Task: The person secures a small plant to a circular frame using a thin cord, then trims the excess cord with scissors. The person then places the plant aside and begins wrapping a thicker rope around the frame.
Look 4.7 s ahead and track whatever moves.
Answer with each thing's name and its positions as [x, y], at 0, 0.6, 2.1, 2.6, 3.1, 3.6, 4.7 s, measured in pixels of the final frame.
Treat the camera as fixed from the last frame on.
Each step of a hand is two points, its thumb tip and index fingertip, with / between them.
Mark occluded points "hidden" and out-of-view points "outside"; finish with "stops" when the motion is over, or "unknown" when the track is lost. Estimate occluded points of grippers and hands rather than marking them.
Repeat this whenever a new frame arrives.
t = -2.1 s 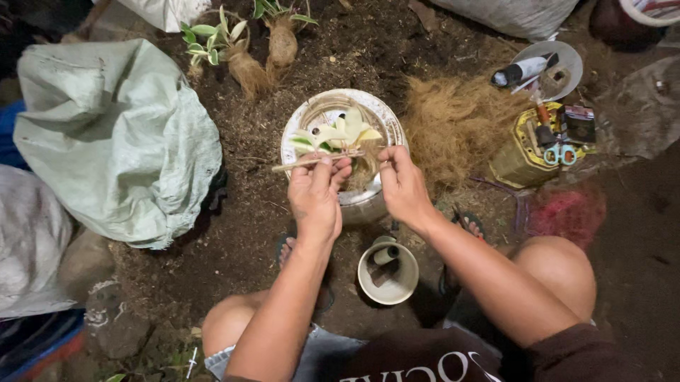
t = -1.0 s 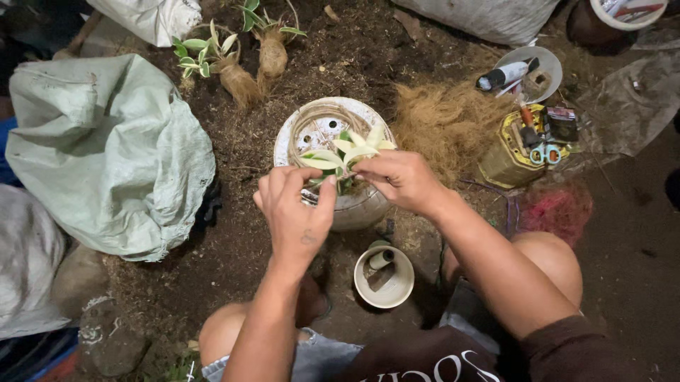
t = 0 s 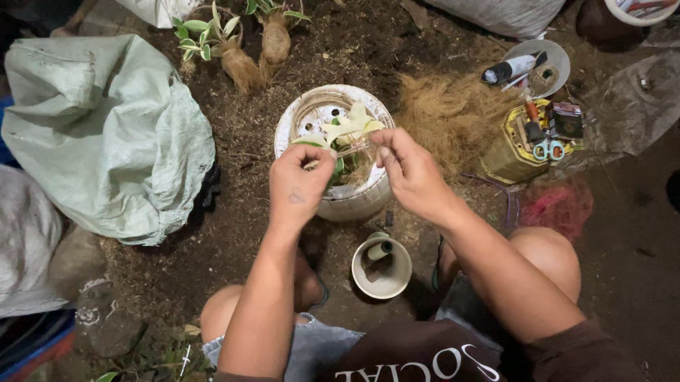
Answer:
variegated plant with coir root ball and hoop frame: [342, 146] [344, 146] [354, 138] [356, 135] [353, 135] [351, 137] [348, 138]
left hand: [330, 154]/[326, 157] [328, 147]/[323, 147] [334, 151]/[328, 152] [342, 154]/[344, 139] [343, 157]/[345, 150] stops
right hand: [384, 152]/[377, 143] [379, 168]/[365, 158] [355, 150]/[365, 145] [355, 152]/[367, 146] [354, 157]/[365, 147] [350, 160]/[362, 147] [354, 157]/[349, 145]

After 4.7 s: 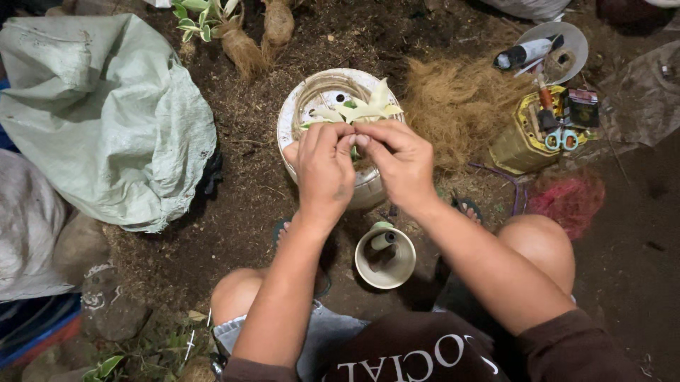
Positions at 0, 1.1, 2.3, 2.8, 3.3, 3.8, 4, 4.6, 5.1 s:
left hand: [352, 137]/[351, 132] [362, 142]/[359, 132] [349, 138]/[348, 132] [366, 150]/[367, 135] [344, 138]/[345, 132] [344, 138]/[342, 134] [343, 139]/[342, 135] [349, 152]/[355, 136] [354, 150]/[357, 138]
right hand: [362, 141]/[358, 128] [377, 133]/[377, 133] [362, 157]/[364, 151] [378, 147]/[378, 143] [368, 159]/[368, 148] [358, 165]/[353, 153] [358, 166]/[353, 152] [366, 159]/[358, 153] [372, 152]/[367, 142]

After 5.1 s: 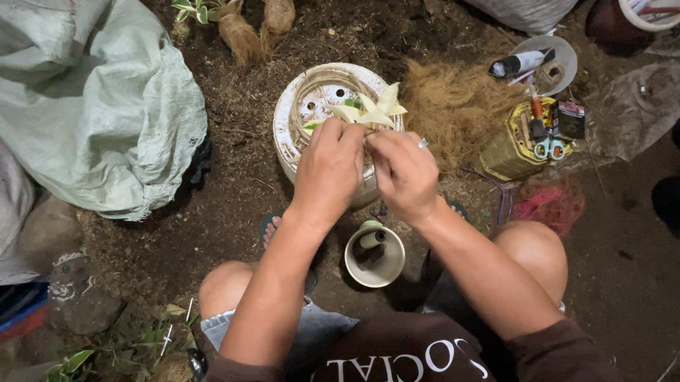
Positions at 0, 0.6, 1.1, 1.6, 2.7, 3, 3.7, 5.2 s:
short thin purple cord: hidden hidden [368, 142] hidden [365, 141] [362, 142] [350, 137] [340, 144]
left hand: [360, 145]/[364, 132] [366, 145]/[366, 135] [362, 148]/[367, 135] [366, 150]/[369, 136] [357, 141]/[355, 137] [353, 139]/[351, 135] [342, 130]/[342, 129] [328, 128]/[324, 126]
right hand: [377, 148]/[374, 137] [374, 143]/[373, 135] [375, 145]/[372, 148] [380, 143]/[375, 145] [375, 144]/[368, 146] [371, 145]/[366, 147] [359, 143]/[355, 147] [351, 155]/[354, 161]

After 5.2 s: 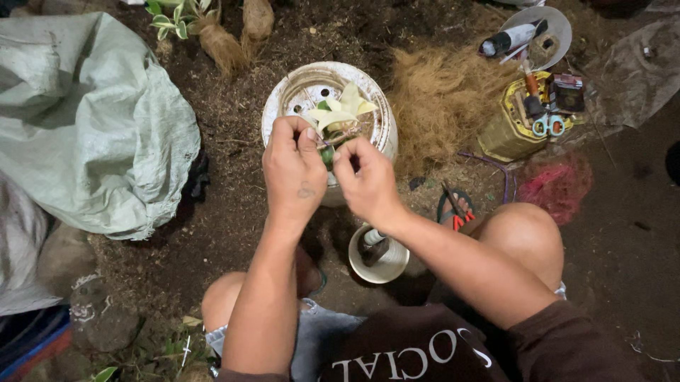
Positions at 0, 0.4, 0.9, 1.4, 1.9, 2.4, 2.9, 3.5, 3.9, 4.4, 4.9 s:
variegated plant with coir root ball and hoop frame: [338, 125] [344, 126] [347, 120] [350, 119] [352, 118] [349, 120] [346, 125] [347, 120] [342, 130] stops
short thin purple cord: [323, 144] hidden hidden hidden hidden hidden [345, 146] hidden hidden hidden [340, 152]
left hand: [308, 130]/[304, 128] [319, 134]/[315, 133] [328, 140]/[327, 137] [328, 137]/[327, 134] [339, 143]/[337, 132] [343, 149]/[342, 136] [334, 140]/[332, 135] [334, 144]/[332, 138] [330, 152]/[326, 151] [334, 153]/[330, 149] [334, 154]/[332, 153]
right hand: [337, 155]/[341, 160] [339, 153]/[343, 154] [355, 142]/[352, 144] [347, 147]/[352, 142] [351, 140]/[351, 136] [351, 144]/[352, 139] [376, 141]/[377, 131] [346, 151]/[348, 144] [348, 171]/[339, 159] [347, 166]/[345, 156] [346, 164]/[346, 154]

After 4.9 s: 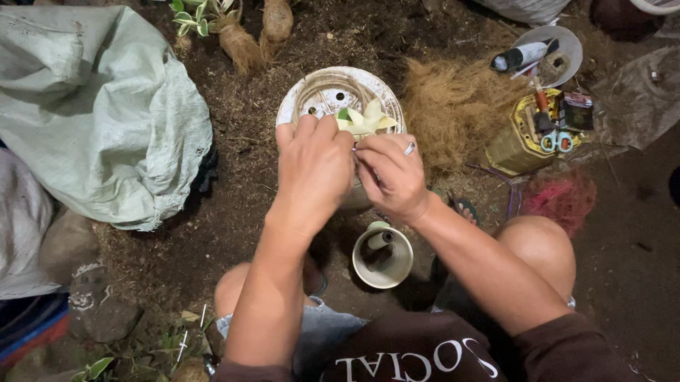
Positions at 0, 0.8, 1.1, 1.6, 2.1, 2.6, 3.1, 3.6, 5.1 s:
variegated plant with coir root ball and hoop frame: [361, 127] [359, 128] [361, 129] [363, 125] [367, 123] [370, 124] [371, 123] [371, 122] [376, 124]
left hand: [348, 152]/[346, 150] [344, 153]/[344, 153] [347, 156]/[346, 157] [352, 150]/[351, 151] [355, 149]/[354, 149] [360, 151]/[358, 149] [362, 150]/[360, 145] [368, 147]/[362, 145] [373, 155]/[370, 150]
right hand: [359, 162]/[360, 152] [359, 166]/[359, 156] [359, 163]/[361, 154] [369, 166]/[365, 155] [368, 153]/[371, 141] [372, 151]/[371, 142] [375, 148]/[373, 141] [380, 149]/[373, 140] [380, 151]/[377, 148]

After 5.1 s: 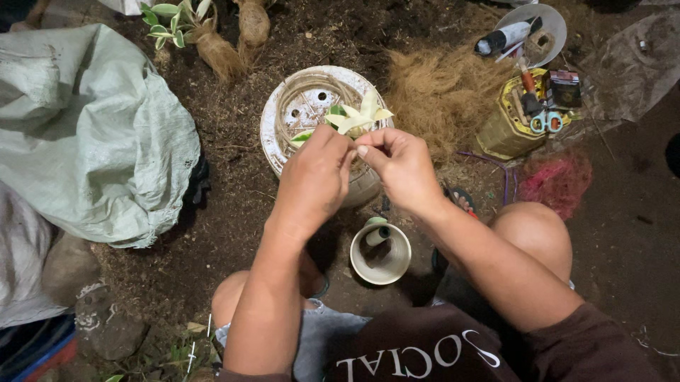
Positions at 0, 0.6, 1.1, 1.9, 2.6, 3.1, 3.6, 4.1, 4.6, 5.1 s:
variegated plant with coir root ball and hoop frame: [353, 124] [356, 129] [353, 129] [357, 147] [348, 120] [330, 112] [322, 116] [317, 116] [324, 121] [327, 120]
red-handled scissors: [459, 206] [459, 206] [459, 206] [459, 206] [459, 206] [459, 206] [573, 157] [384, 158] [377, 149] [372, 145]
short thin purple cord: hidden [349, 153] [349, 154] [360, 161] [332, 115] [318, 99] [314, 109] [305, 104] [311, 109] hidden
left hand: [352, 155]/[348, 151] [339, 147]/[335, 142] [337, 144]/[333, 136] [328, 155]/[336, 126] [313, 120]/[312, 113] [288, 103]/[281, 90] [285, 104]/[272, 96] [277, 99]/[266, 92] [289, 103]/[278, 95] [297, 111]/[286, 101]
right hand: [361, 150]/[358, 147] [362, 153]/[361, 156] [361, 156]/[360, 152] [440, 97]/[433, 104] [479, 217]/[489, 223] [478, 221]/[488, 232] [545, 161]/[551, 163] [381, 186]/[410, 155] [367, 177]/[394, 146] [359, 174]/[395, 148]

